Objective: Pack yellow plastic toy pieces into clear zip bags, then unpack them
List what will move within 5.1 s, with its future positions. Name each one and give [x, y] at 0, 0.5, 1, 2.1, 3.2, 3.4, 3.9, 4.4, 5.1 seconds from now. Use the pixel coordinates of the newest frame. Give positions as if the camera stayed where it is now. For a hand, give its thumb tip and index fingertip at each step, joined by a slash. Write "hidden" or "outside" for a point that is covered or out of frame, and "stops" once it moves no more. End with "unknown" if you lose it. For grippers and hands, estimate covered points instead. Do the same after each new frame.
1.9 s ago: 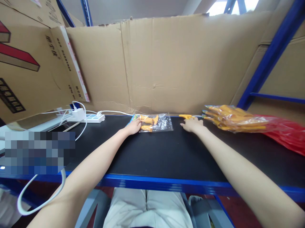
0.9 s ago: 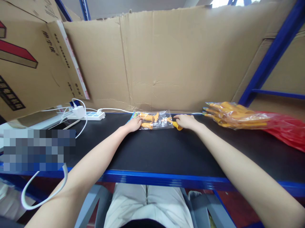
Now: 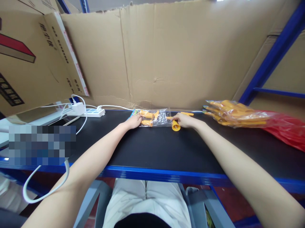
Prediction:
yellow plastic toy horn: [175, 125] [175, 113] [168, 123] [161, 118] hidden hidden hidden hidden hidden
yellow plastic toy horn: [189, 115] [189, 115] [189, 115] [189, 115] [186, 113] [185, 113] [178, 120] [175, 113] [169, 116]
right hand: [177, 123]/[171, 121] [182, 112]/[179, 111] [175, 125]/[173, 125] [166, 123]/[164, 124] [180, 111]/[179, 111] [184, 115]/[187, 115] [186, 118]/[182, 113] [182, 118]/[179, 117] [172, 119]/[170, 118]

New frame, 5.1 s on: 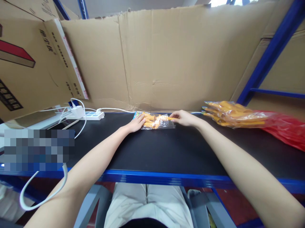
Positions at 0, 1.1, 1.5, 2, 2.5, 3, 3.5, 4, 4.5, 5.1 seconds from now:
clear zip bag with colorful header: [154, 121] [154, 123] [157, 123] [154, 124] [152, 126] [150, 125] [150, 124] [147, 124] [159, 134] [158, 134]
yellow plastic toy horn: [168, 118] [160, 124] hidden hidden hidden hidden hidden hidden hidden hidden
left hand: [146, 119]/[145, 115] [151, 118]/[153, 117] [151, 118]/[151, 114] [150, 118]/[152, 119] [152, 117]/[153, 119] [141, 115]/[141, 113] [141, 116]/[141, 113] [138, 118]/[141, 114] [148, 118]/[146, 123] [144, 121]/[142, 121]
right hand: [172, 121]/[169, 120] [161, 126]/[158, 124] [170, 121]/[172, 123] [163, 123]/[165, 124] [159, 124]/[156, 121] [157, 124]/[154, 123] [161, 123]/[158, 122] [161, 123]/[163, 125] [172, 116]/[176, 116] [167, 122]/[167, 123]

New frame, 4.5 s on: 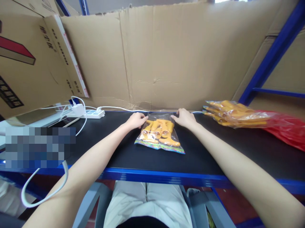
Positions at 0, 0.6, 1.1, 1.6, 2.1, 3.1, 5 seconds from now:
clear zip bag with colorful header: [159, 133] [158, 133] [158, 133] [157, 135] [158, 134] [157, 137] [238, 105]
left hand: [148, 117]/[146, 122] [145, 119]/[143, 120] [145, 120]/[144, 119] [145, 120]/[143, 118] [140, 122]/[144, 124] stops
right hand: [172, 115]/[177, 115] [168, 121]/[167, 122] [166, 120]/[166, 120] [167, 122]/[165, 119] [171, 124]/[170, 123] [166, 126]/[167, 122] [247, 104]/[269, 100]

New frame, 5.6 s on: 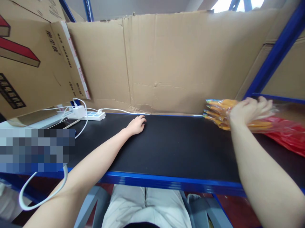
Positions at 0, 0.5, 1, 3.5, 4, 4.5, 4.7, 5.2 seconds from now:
clear zip bag with colorful header: [236, 108] [235, 109] [235, 109] [240, 109] [234, 108] [228, 106] [218, 106] [184, 120]
left hand: [144, 124]/[146, 122] [143, 124]/[146, 121] [110, 106]/[100, 92] [142, 125]/[141, 122] stops
right hand: [247, 101]/[239, 98] [180, 121]/[179, 121] [175, 118]/[175, 119] [223, 104]/[230, 102] unknown

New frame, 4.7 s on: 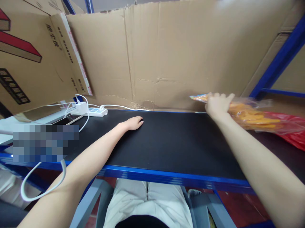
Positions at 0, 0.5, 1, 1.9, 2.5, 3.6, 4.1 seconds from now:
clear zip bag with colorful header: [224, 102] [187, 116] [161, 119] [159, 114] [159, 113] [166, 104] [168, 98]
bunch of yellow toy horns: hidden hidden [156, 120] [158, 115] [158, 115] [166, 106] [170, 108]
left hand: [144, 122]/[143, 119] [144, 122]/[144, 119] [145, 122]/[147, 113] [148, 118]/[148, 119] [145, 118]/[147, 118] [156, 101]/[155, 101] [156, 97]/[154, 97]
right hand: [211, 100]/[211, 96] [176, 115]/[173, 111] [167, 121]/[159, 115] [167, 120]/[159, 117] [169, 117]/[163, 112] unknown

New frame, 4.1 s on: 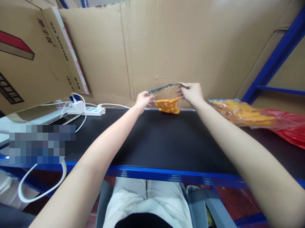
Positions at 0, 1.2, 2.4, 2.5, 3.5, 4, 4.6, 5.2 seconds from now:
clear zip bag with colorful header: [166, 96] [141, 82] [117, 105] [117, 107] [114, 107] [112, 107] [111, 108] [110, 106]
bunch of yellow toy horns: [168, 106] [174, 114] stops
left hand: [154, 95]/[153, 96] [127, 74]/[132, 74] [108, 108]/[108, 103] [109, 110]/[108, 105] unknown
right hand: [178, 84]/[177, 86] [157, 86]/[150, 79] [151, 125]/[149, 124] [152, 125]/[149, 124] [151, 125]/[149, 124] [151, 125]/[148, 125] [151, 125]/[148, 125] [155, 123]/[150, 122]

